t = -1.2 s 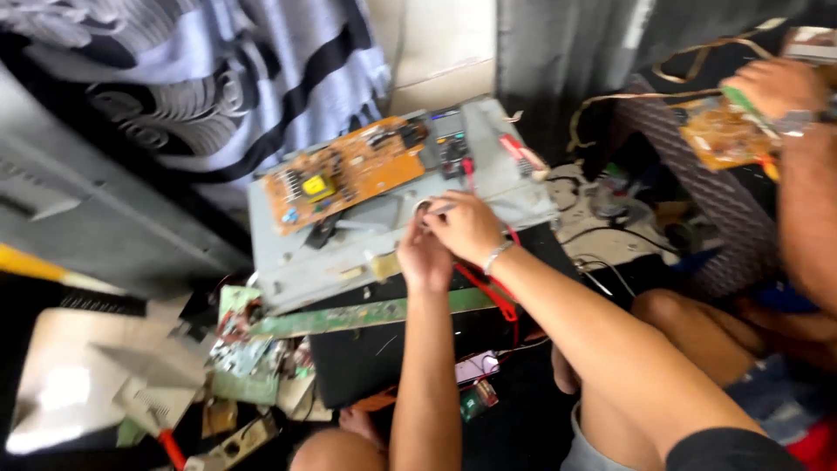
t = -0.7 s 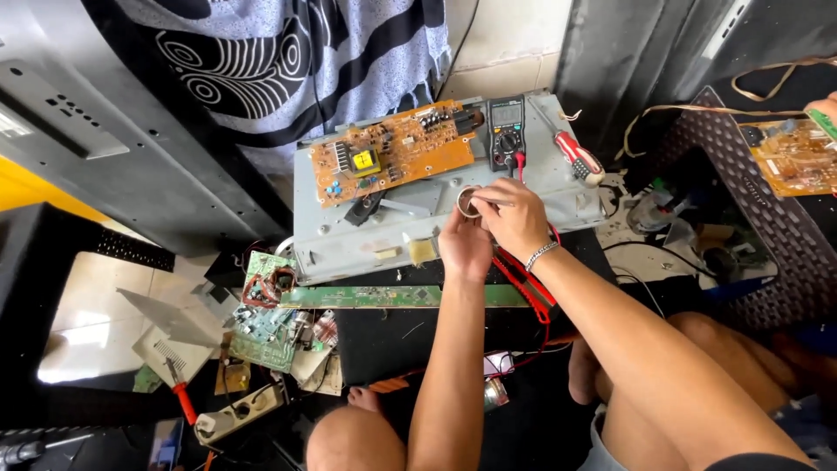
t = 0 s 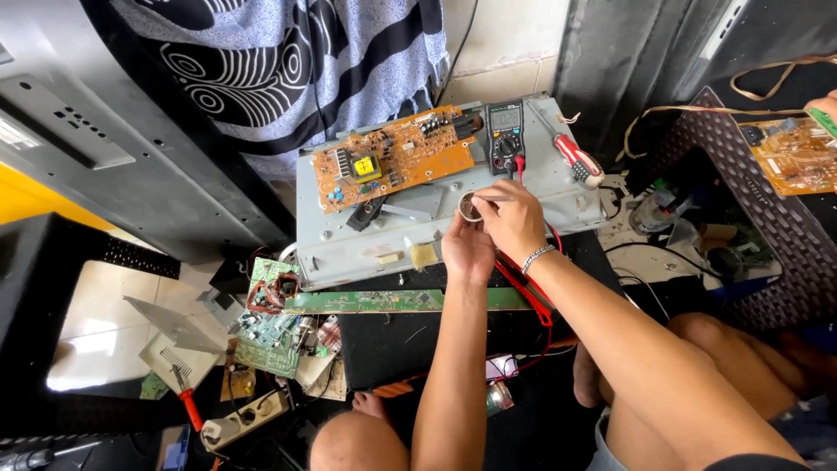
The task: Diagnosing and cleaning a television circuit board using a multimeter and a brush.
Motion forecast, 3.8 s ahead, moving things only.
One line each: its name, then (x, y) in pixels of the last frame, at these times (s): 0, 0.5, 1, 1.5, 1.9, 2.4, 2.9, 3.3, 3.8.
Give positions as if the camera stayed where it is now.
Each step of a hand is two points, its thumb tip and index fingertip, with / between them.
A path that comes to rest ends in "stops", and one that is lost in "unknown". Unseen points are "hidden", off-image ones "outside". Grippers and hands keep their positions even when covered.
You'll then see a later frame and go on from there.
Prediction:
small round white container: (471, 207) (474, 208) (474, 208) (470, 209) (473, 210) (471, 210) (471, 210) (466, 207) (421, 258)
metal tweezers: (494, 199) (496, 202) (497, 202) (492, 208) (495, 201) (495, 201) (490, 209) (502, 200) (513, 194)
left hand: (453, 212)/(468, 202) (456, 212)/(468, 203) (459, 212)/(471, 204) (457, 212)/(470, 204) (456, 215)/(468, 206) (456, 214)/(467, 206) (455, 214)/(468, 208) (450, 208)/(462, 200) (442, 254)/(410, 236)
right hand: (473, 202)/(473, 205) (476, 205)/(474, 204) (479, 203)/(477, 205) (477, 206)/(475, 208) (477, 204)/(477, 207) (477, 205)/(475, 206) (476, 208)/(476, 209) (478, 201)/(479, 205) (496, 188)/(490, 182)

